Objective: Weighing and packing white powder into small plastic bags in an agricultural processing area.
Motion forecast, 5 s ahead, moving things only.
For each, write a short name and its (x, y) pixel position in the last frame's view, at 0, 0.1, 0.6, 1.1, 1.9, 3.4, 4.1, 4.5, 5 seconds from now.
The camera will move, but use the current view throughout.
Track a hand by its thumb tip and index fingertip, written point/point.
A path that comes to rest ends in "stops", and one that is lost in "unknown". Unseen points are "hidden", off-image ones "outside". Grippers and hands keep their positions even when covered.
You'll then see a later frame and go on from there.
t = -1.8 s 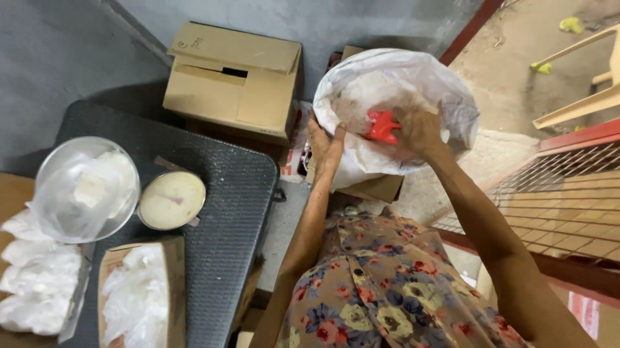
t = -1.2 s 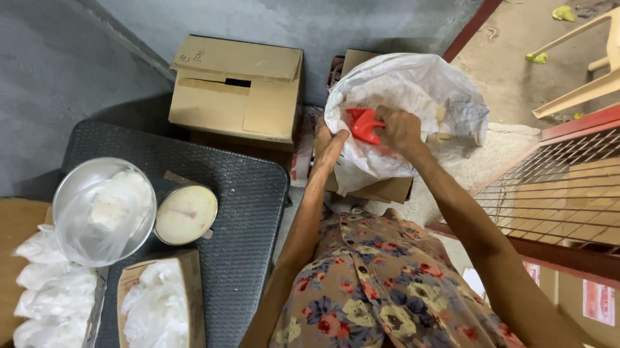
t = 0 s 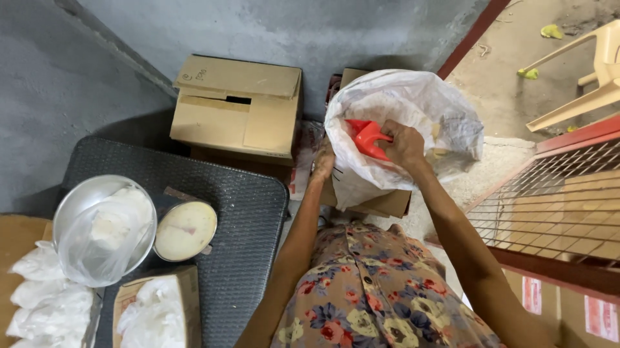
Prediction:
red plastic scoop: (369, 138) (374, 134) (383, 127) (381, 148) (292, 155) (30, 270) (40, 258) (48, 248) (119, 193)
small plastic bag of white powder: (108, 230) (108, 230) (108, 230) (108, 230) (108, 230) (97, 242) (90, 244) (91, 236) (84, 213)
left hand: (334, 141)/(336, 135) (328, 139)/(332, 135) (317, 144)/(312, 143) (343, 146)/(345, 147) (264, 187)/(261, 180) (22, 252)/(34, 247) (13, 262)/(14, 254) (27, 252)/(31, 241) outside
right hand: (377, 144)/(385, 135) (385, 139)/(393, 132) (401, 142)/(411, 138) (400, 156)/(407, 158) (319, 161)/(327, 151) (33, 257)/(12, 255) (48, 244)/(25, 244) (57, 237)/(32, 235) (154, 192)/(162, 185)

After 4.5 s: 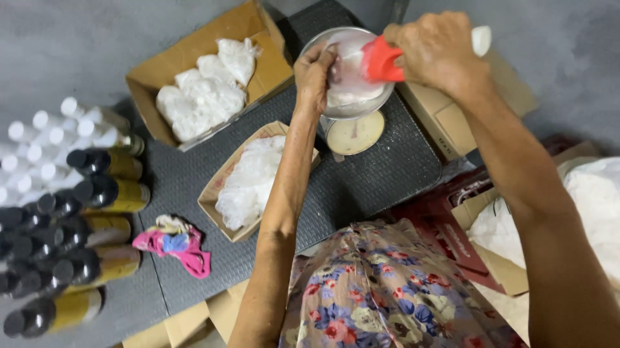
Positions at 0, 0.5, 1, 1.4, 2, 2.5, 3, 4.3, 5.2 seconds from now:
red plastic scoop: (382, 61) (511, 67) outside outside outside outside outside outside outside
small plastic bag of white powder: (351, 81) (376, 52) stops
left hand: (333, 51)/(337, 44) (381, 44)/(368, 16) (570, 144)/(577, 129) (615, 160)/(606, 142) (577, 135)/(575, 137) (555, 166)/(555, 165) (570, 159)/(574, 158) (576, 124)/(578, 132) outside/(619, 114)
right hand: (399, 58)/(388, 40) (543, 93)/(566, 93) outside outside outside outside outside outside outside

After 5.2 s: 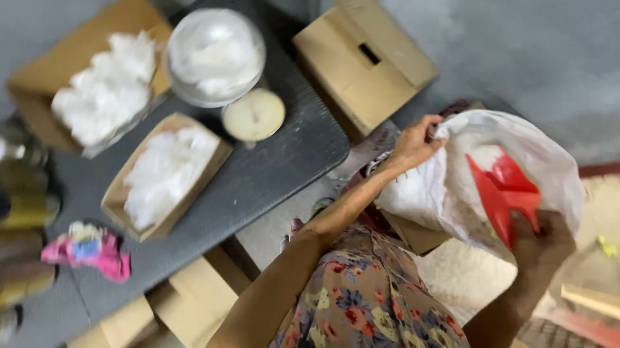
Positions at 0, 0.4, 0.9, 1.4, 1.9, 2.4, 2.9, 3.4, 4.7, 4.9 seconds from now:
red plastic scoop: (504, 189) (501, 163) (352, 110) (228, 60) (199, 45) (197, 50) (224, 52) (334, 79) (491, 181) (466, 188)
small plastic bag of white powder: (215, 56) (215, 56) (215, 56) (207, 74) (220, 75) (227, 79) (238, 66) (236, 54) stops
left hand: (442, 138)/(435, 118) (411, 166)/(416, 149) (247, 108)/(223, 86) (168, 49)/(178, 55) (154, 38)/(165, 37) (154, 33)/(165, 29) (160, 35)/(152, 20) (241, 43)/(241, 35) (528, 137)/(528, 128) (486, 205)/(505, 164)
right hand: (518, 218)/(532, 225) (513, 192)/(536, 181) (372, 125)/(387, 118) (234, 64)/(243, 44) (203, 41)/(191, 24) (201, 49)/(200, 38) (231, 55)/(227, 37) (350, 94)/(364, 88) (539, 133)/(530, 119) (532, 136)/(533, 125)

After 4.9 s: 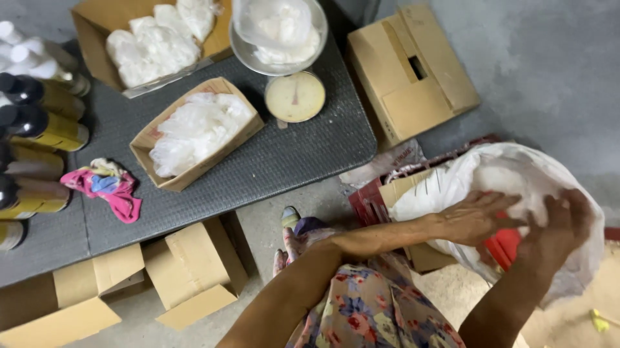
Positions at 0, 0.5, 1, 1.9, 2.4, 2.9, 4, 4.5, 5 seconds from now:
small plastic bag of white powder: (281, 29) (281, 29) (284, 45) (273, 41) (278, 41) (287, 49) (315, 53) (335, 60) (332, 72)
left hand: (490, 261)/(524, 224) (318, 104)/(317, 78) (223, 14)/outside outside outside outside (301, 41)/(289, 8) (313, 50)/(317, 39) (310, 56)/(315, 43)
right hand: (565, 203)/(570, 191) (383, 116)/(395, 97) (268, 24)/outside outside (274, 67)/(271, 2) (244, 55)/outside outside outside outside

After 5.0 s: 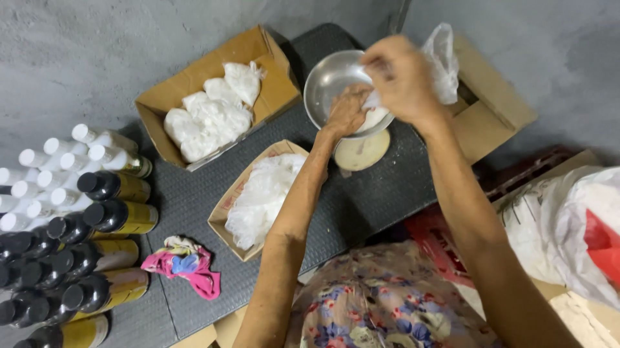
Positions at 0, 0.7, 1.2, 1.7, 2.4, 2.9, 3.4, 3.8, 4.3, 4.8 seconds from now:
small plastic bag of white powder: (375, 111) (379, 111) (353, 110) (403, 112) (344, 178) (330, 208) (343, 212) (345, 207) (335, 198) (335, 208)
left hand: (371, 110)/(372, 96) (377, 114)/(378, 109) (364, 97)/(363, 83) (390, 99)/(387, 93) (333, 156)/(335, 153) (315, 184)/(320, 185) (331, 198)/(332, 194) (335, 201)/(335, 194) (330, 198)/(326, 193) (329, 203)/(325, 203)
right hand: (366, 71)/(366, 63) (392, 87)/(392, 96) (413, 92)/(409, 99) (356, 153)/(355, 168) (346, 154)/(347, 163) (325, 205)/(322, 195) (334, 207)/(336, 203) (338, 202)/(337, 198) (333, 200)/(335, 198) (332, 199)/(332, 195)

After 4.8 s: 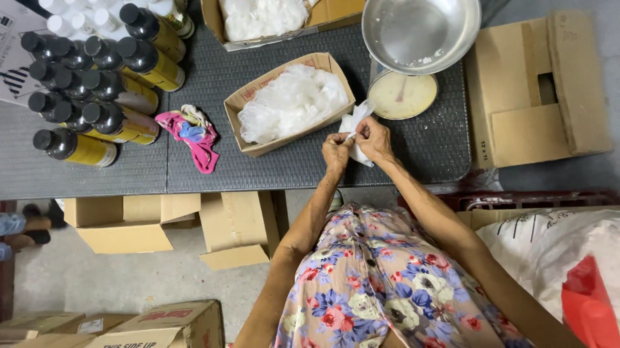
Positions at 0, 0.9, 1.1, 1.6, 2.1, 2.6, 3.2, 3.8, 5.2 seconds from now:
small plastic bag of white powder: (356, 143) (352, 140) (351, 134) (359, 141) (360, 135) (318, 119) (308, 62) (320, 22) (320, 22)
left hand: (353, 137)/(349, 135) (349, 138)/(349, 136) (347, 140)/(349, 138) (358, 141)/(350, 132) (359, 137)/(345, 127) (276, 104)/(310, 89) (279, 34)/(271, 22) (288, 19)/(285, 11) (231, 131)/(223, 122)
right hand: (358, 133)/(360, 129) (352, 134)/(356, 132) (356, 136)/(357, 134) (356, 131)/(358, 133) (360, 131)/(362, 126) (321, 88)/(314, 87) (303, 51)/(312, 38) (329, 28)/(338, 17) (267, 141)/(262, 135)

